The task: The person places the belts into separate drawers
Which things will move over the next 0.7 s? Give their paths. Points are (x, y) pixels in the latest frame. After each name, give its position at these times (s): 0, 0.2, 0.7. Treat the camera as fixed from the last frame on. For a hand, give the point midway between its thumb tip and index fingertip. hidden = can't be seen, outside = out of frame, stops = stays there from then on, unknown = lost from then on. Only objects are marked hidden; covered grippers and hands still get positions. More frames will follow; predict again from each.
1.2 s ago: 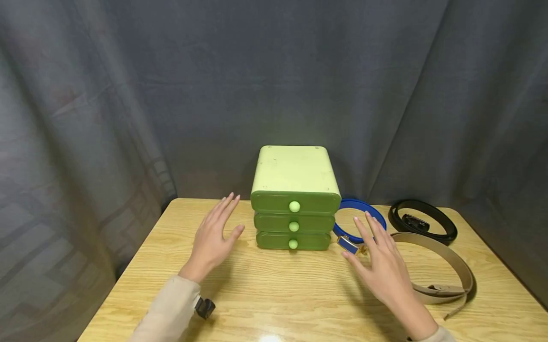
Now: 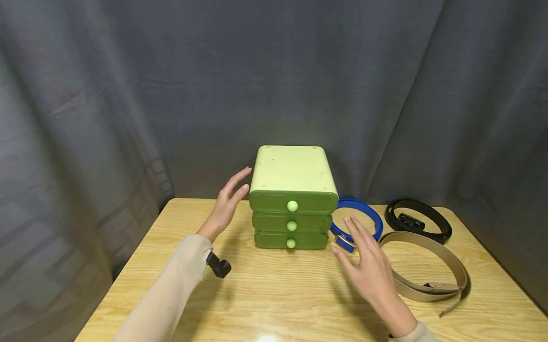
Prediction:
left hand: (250, 176) (250, 173) (263, 173)

